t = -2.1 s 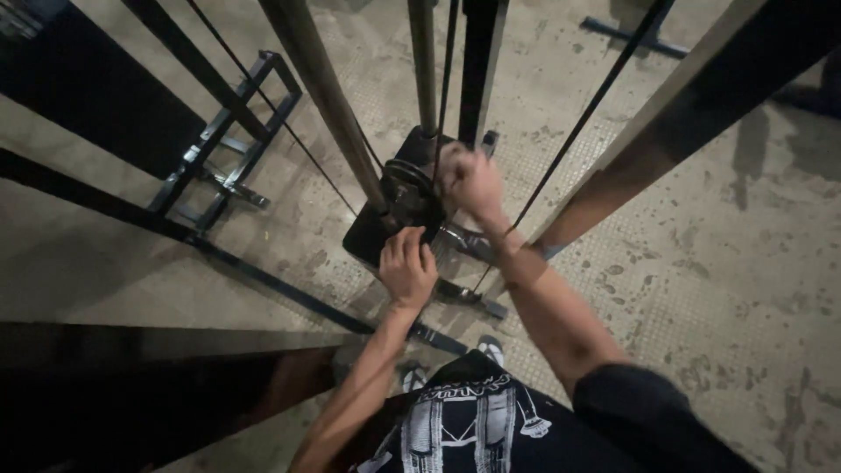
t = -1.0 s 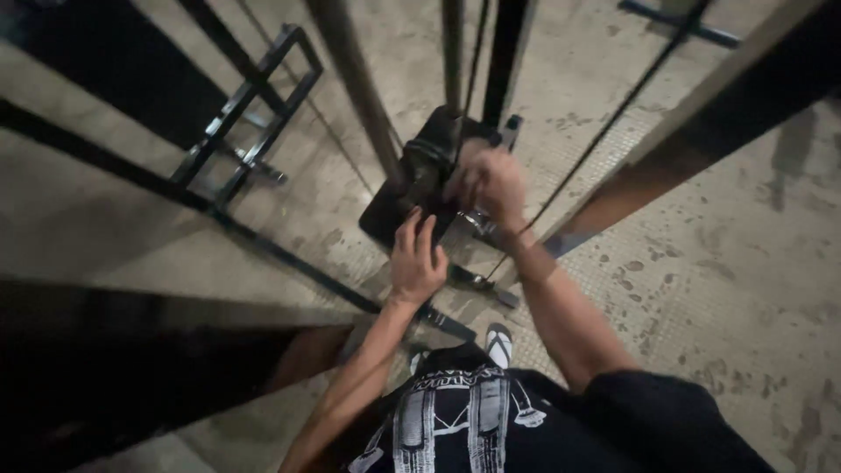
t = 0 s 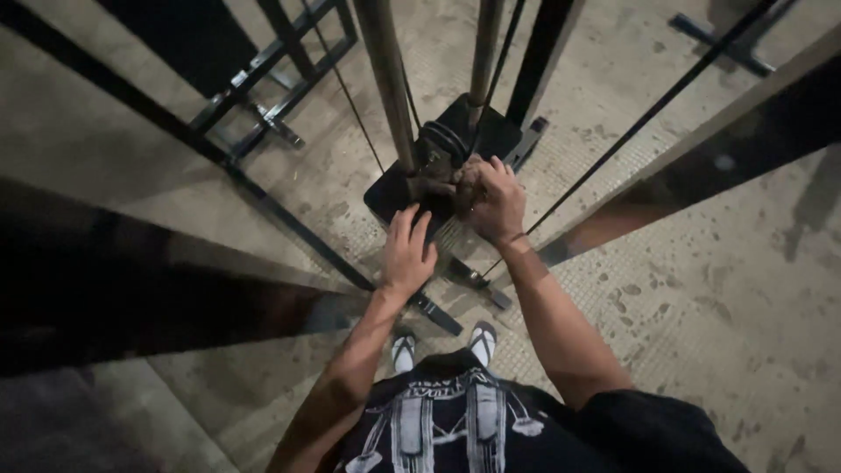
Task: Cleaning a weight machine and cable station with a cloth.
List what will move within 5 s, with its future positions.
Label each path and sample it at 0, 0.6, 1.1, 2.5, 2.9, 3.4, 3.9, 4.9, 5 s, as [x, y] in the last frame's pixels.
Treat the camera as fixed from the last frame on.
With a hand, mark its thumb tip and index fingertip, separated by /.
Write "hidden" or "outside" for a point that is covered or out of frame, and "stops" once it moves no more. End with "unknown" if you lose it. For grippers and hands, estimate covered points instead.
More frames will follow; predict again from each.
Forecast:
pinkish-brown cleaning cloth: [468, 184] [428, 227] [460, 292] [627, 302] [635, 297] [704, 138] [571, 220] [692, 53] [593, 164]
left hand: [431, 244]/[426, 211] [433, 258]/[414, 230] [452, 296]/[455, 275] [601, 302]/[593, 280] [610, 324]/[607, 279] [795, 212]/[770, 197] [612, 247]/[613, 222] [736, 128]/[743, 90] [638, 200]/[626, 172]
right hand: [460, 188]/[464, 173] [441, 241]/[444, 233] [490, 284]/[478, 300] [705, 298]/[661, 265] [710, 292]/[670, 260] outside/[829, 167] [597, 249]/[625, 216] [741, 133]/[827, 77] [633, 201]/[661, 167]

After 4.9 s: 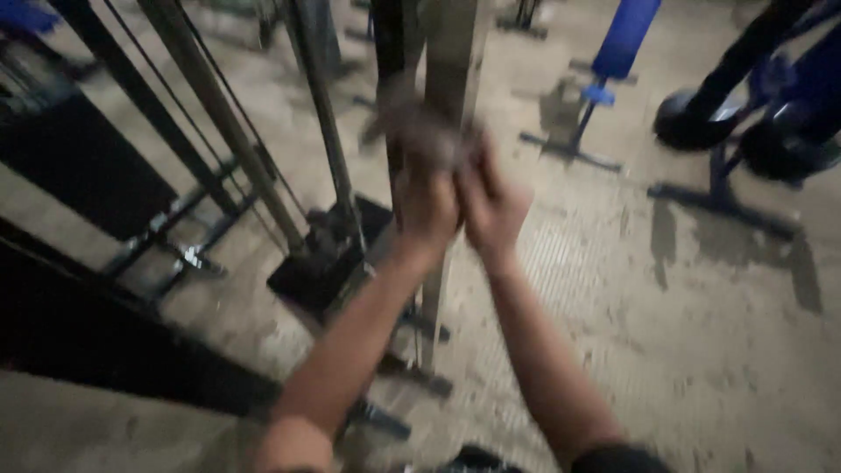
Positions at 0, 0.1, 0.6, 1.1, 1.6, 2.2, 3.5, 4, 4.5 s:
pinkish-brown cleaning cloth: [418, 129] [417, 212] [413, 245] [420, 198] [419, 206] [425, 237] [452, 233] [460, 226] [467, 220]
left hand: [462, 165]/[455, 144] [449, 229]/[439, 213] [454, 265]/[449, 257] [468, 226]/[461, 212] [459, 218]/[430, 202] [450, 240]/[408, 244] [454, 216]/[424, 230] [447, 219]/[425, 233] [457, 227]/[439, 239]
right hand: [465, 167]/[487, 131] [455, 234]/[467, 208] [451, 264]/[458, 234] [461, 224]/[473, 192] [461, 224]/[466, 193] [461, 239]/[450, 225] [491, 202]/[471, 221] [460, 187]/[454, 214] [481, 179]/[467, 215]

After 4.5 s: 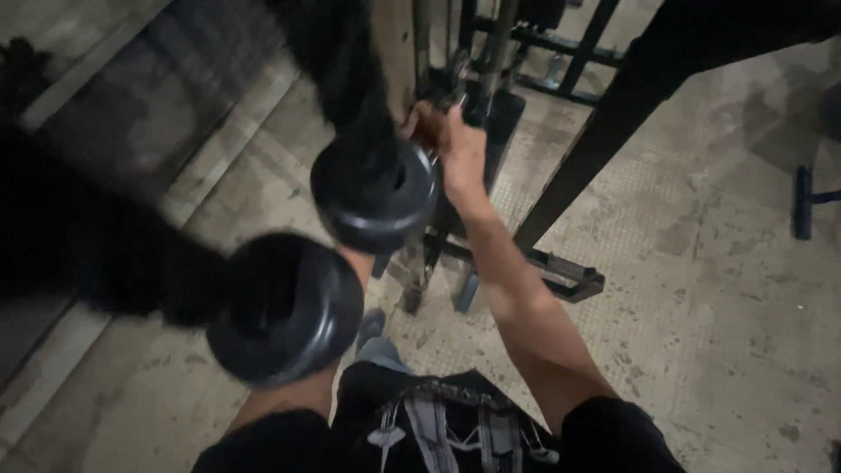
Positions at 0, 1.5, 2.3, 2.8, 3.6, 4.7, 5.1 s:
pinkish-brown cleaning cloth: [423, 124] [401, 167] [393, 192] [407, 229] [418, 264] [413, 266] [416, 289]
left hand: [426, 128]/[403, 105] [411, 158]/[395, 147] [403, 207]/[403, 199] [419, 225]/[400, 218] [426, 263]/[407, 256] [431, 272]/[424, 269] [421, 289]/[415, 278]
right hand: [455, 109]/[419, 112] [445, 157]/[422, 153] [434, 189]/[434, 212] [441, 218]/[423, 219] [445, 257]/[431, 255] [443, 268]/[436, 269] [440, 283]/[432, 282]

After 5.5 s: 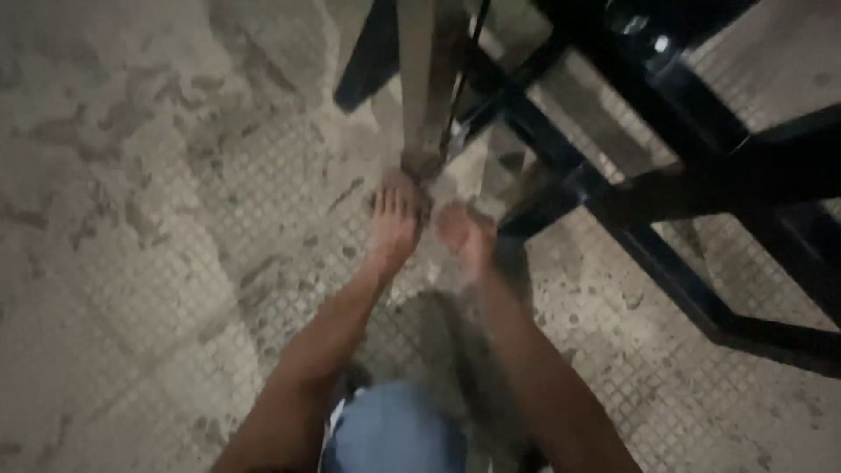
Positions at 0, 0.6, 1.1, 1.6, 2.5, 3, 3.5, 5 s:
pinkish-brown cleaning cloth: [399, 188] [427, 153] [414, 168] [408, 179] [470, 146] [462, 161] [570, 212] [498, 215]
left hand: [418, 195]/[408, 179] [435, 170]/[425, 151] [435, 196]/[415, 166] [416, 207]/[400, 184] [465, 187]/[470, 161] [451, 176]/[456, 157] [580, 197]/[585, 198] [529, 215]/[524, 177]
right hand: [465, 198]/[454, 199] [462, 210]/[453, 224] [465, 208]/[445, 210] [471, 215]/[452, 219] [485, 220]/[472, 227] [498, 214]/[471, 215] [663, 152]/[619, 138] [611, 214]/[582, 208]

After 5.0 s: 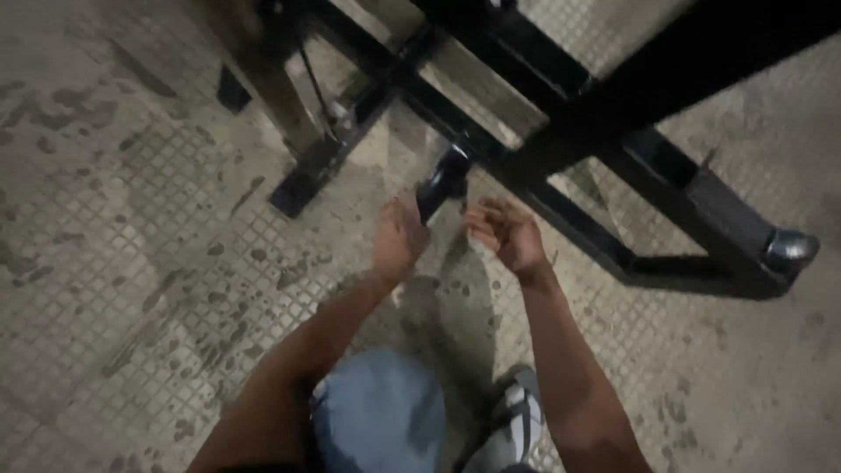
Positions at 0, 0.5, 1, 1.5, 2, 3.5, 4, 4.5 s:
pinkish-brown cleaning cloth: [402, 213] [433, 205] [571, 71] [523, 83] [542, 106] [627, 50] [569, 25] outside
left hand: [431, 208]/[421, 172] [439, 225]/[442, 198] [567, 104]/[593, 54] [546, 96]/[540, 93] [571, 88]/[584, 56] [673, 59]/[649, 19] [539, 68]/[555, 9] outside
right hand: [505, 195]/[482, 193] [539, 180]/[515, 176] [561, 194]/[564, 201] [840, 124]/[821, 105] [740, 129]/[737, 115] [684, 132]/[725, 105] [671, 139]/[702, 119] [670, 147]/[703, 121]

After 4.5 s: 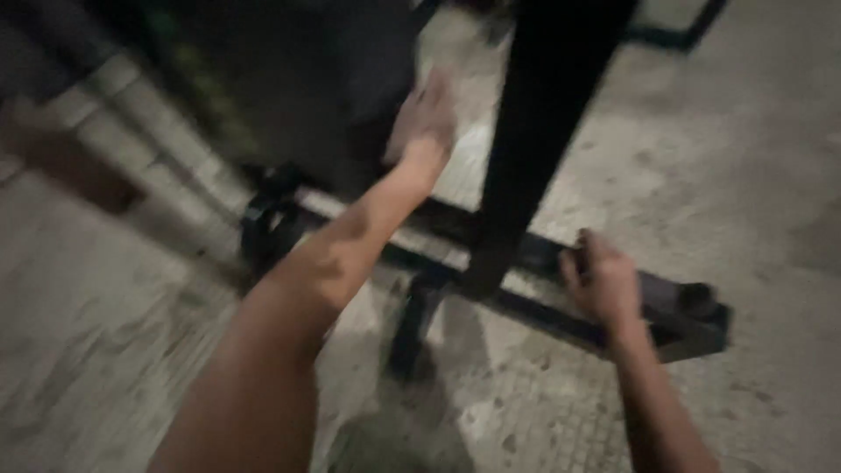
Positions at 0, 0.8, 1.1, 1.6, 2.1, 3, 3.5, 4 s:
pinkish-brown cleaning cloth: [431, 105] [395, 214] [424, 187] [377, 108] [402, 160] [458, 217] [406, 226] [416, 239]
left hand: [426, 122]/[437, 81] [414, 226]/[426, 212] [386, 158]/[385, 156] [404, 164]/[398, 135] [398, 181]/[401, 158] [442, 256]/[439, 237] [402, 251]/[384, 211] [399, 248]/[401, 243]

